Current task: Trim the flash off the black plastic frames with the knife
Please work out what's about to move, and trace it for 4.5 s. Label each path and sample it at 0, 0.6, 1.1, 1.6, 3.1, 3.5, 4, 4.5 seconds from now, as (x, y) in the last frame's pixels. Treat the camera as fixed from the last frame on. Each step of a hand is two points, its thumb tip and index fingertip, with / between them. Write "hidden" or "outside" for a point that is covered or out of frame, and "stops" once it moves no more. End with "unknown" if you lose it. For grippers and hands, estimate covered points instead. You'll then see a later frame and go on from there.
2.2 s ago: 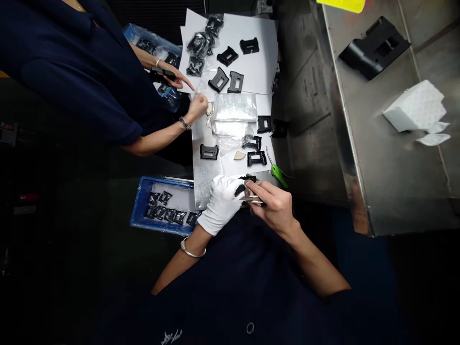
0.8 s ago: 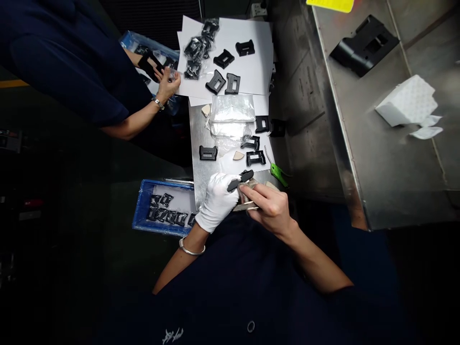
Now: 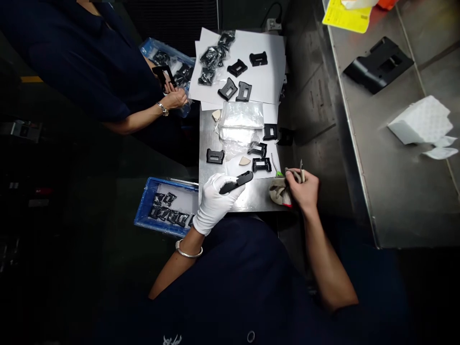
black plastic frame: (236, 182) (235, 185) (244, 193) (249, 198) (254, 197) (255, 199) (244, 189) (246, 190)
slim metal trimming knife: (302, 172) (302, 166) (298, 194) (302, 203) (287, 199) (283, 182) (260, 203) (261, 203)
gray-brown rag: (280, 194) (287, 160) stops
left hand: (243, 185)/(237, 184) (241, 187)/(236, 186) (255, 196)/(248, 193) (259, 201)/(258, 195) (243, 195)/(248, 204) (252, 203)/(253, 199) (253, 204)/(249, 198) (255, 206)/(250, 201)
right hand: (288, 172)/(287, 171) (290, 167)/(293, 166) (280, 191)/(276, 191) (274, 199)/(270, 189) (271, 199)/(264, 187) (288, 195)/(280, 195) (258, 205)/(263, 215) (256, 203)/(268, 217)

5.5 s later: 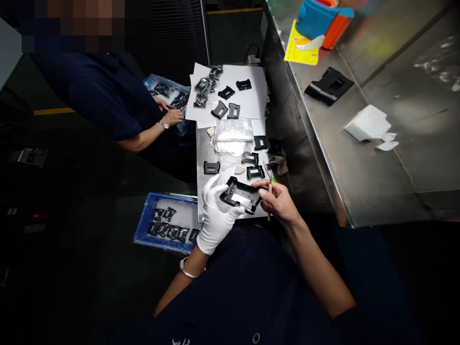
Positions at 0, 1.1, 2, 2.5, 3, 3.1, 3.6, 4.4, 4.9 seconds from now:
black plastic frame: (241, 196) (233, 202) (230, 198) (231, 202) (234, 201) (235, 203) (243, 206) (246, 205) (247, 206)
slim metal trimming knife: (270, 183) (247, 192) (253, 204) (256, 207) (259, 202) (261, 202) (264, 200) (267, 197) (268, 195)
right hand: (256, 191)/(250, 188) (243, 192)/(252, 202) (240, 209)/(239, 206) (243, 211)/(242, 210) (246, 208)/(245, 207) (249, 207)/(248, 206) (252, 209)/(251, 205) (257, 206)/(258, 204) (258, 205)/(256, 203)

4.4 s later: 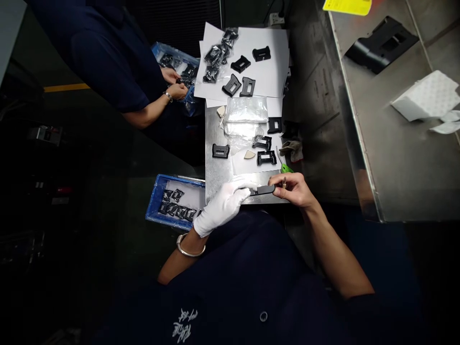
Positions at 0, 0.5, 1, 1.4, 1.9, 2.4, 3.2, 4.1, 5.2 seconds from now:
black plastic frame: (259, 191) (259, 191) (255, 197) (248, 192) (247, 177) (243, 180) (240, 190) hidden (234, 195)
slim metal trimming knife: (284, 183) (284, 181) (274, 193) (272, 187) (263, 184) (262, 185) (257, 183) stops
left hand: (249, 190)/(262, 193) (255, 194)/(263, 193) (258, 196)/(256, 207) (248, 196)/(245, 200) (246, 193)/(242, 194) (250, 201)/(237, 199) (252, 196)/(231, 181) unknown
right hand: (271, 192)/(270, 190) (272, 191)/(268, 189) (263, 200)/(258, 198) (263, 186)/(258, 185) (265, 187)/(261, 184) (266, 187)/(262, 184) (250, 204)/(245, 197) (249, 203)/(249, 185) (278, 193)/(282, 187)

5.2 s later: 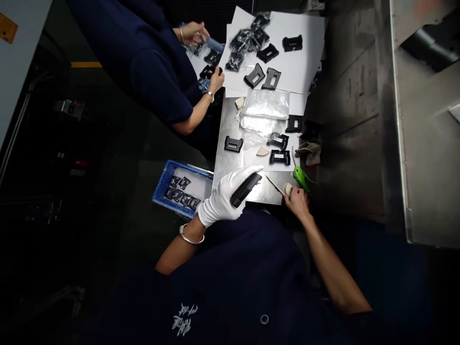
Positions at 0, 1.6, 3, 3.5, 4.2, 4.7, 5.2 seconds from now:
black plastic frame: (245, 189) (245, 172) (237, 167) (244, 163) (243, 168) (256, 185) (257, 192)
beige wedge-shaped pad: (289, 190) (256, 183) (250, 179) (254, 163) (278, 196) (263, 182) (269, 178)
left hand: (244, 197)/(264, 166) (255, 172)/(247, 142) (249, 162)/(242, 149) (249, 163)/(243, 148) (260, 184)/(250, 141) (265, 202)/(273, 167) (266, 208)/(276, 181)
right hand: (287, 194)/(292, 190) (248, 191)/(247, 177) (249, 179)/(244, 179) (249, 173)/(246, 174) (266, 202)/(266, 193) (254, 203)/(252, 201) (261, 196)/(258, 191)

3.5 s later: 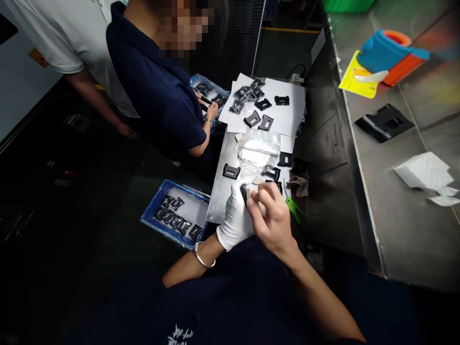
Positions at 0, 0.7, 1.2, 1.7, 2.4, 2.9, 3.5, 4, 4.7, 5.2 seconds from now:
black plastic frame: (245, 195) (245, 200) (256, 216) (256, 222) (257, 221) (259, 224) stops
beige wedge-shaped pad: (255, 197) (275, 229) (262, 216) (267, 213) (259, 230) (264, 220) (272, 214) (262, 227) (269, 216) (260, 223)
left hand: (249, 195)/(245, 182) (259, 215)/(252, 179) (263, 233)/(271, 202) (264, 238)/(273, 214) (263, 240)/(276, 209) (265, 241)/(276, 215) (261, 241)/(278, 212) (265, 243)/(277, 218) stops
right hand: (251, 205)/(248, 206) (265, 232)/(266, 225) (254, 233)/(254, 232) (260, 227)/(259, 223) (262, 231)/(261, 228) (261, 232)/(263, 233) (265, 230)/(265, 229) (261, 233)/(264, 238) (265, 229)/(265, 232) (260, 230)/(264, 237)

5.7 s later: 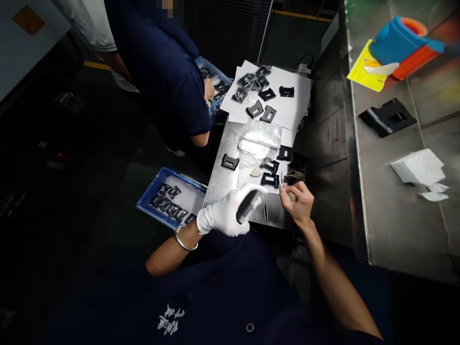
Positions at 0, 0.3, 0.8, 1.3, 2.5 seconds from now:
black plastic frame: (249, 205) (252, 191) (246, 187) (219, 206) (211, 231)
beige wedge-shaped pad: (288, 194) (277, 207) (280, 212) stops
green air blow gun: (285, 195) (285, 195) (285, 195) (282, 234) (284, 217)
left hand: (246, 219)/(270, 193) (249, 200)/(273, 174) (244, 199)/(267, 166) (222, 216)/(224, 202) (215, 244)/(223, 228)
right hand: (280, 192)/(281, 193) (277, 203)/(278, 202) (285, 206)/(291, 201) (269, 244)/(273, 245) (264, 242)/(277, 243)

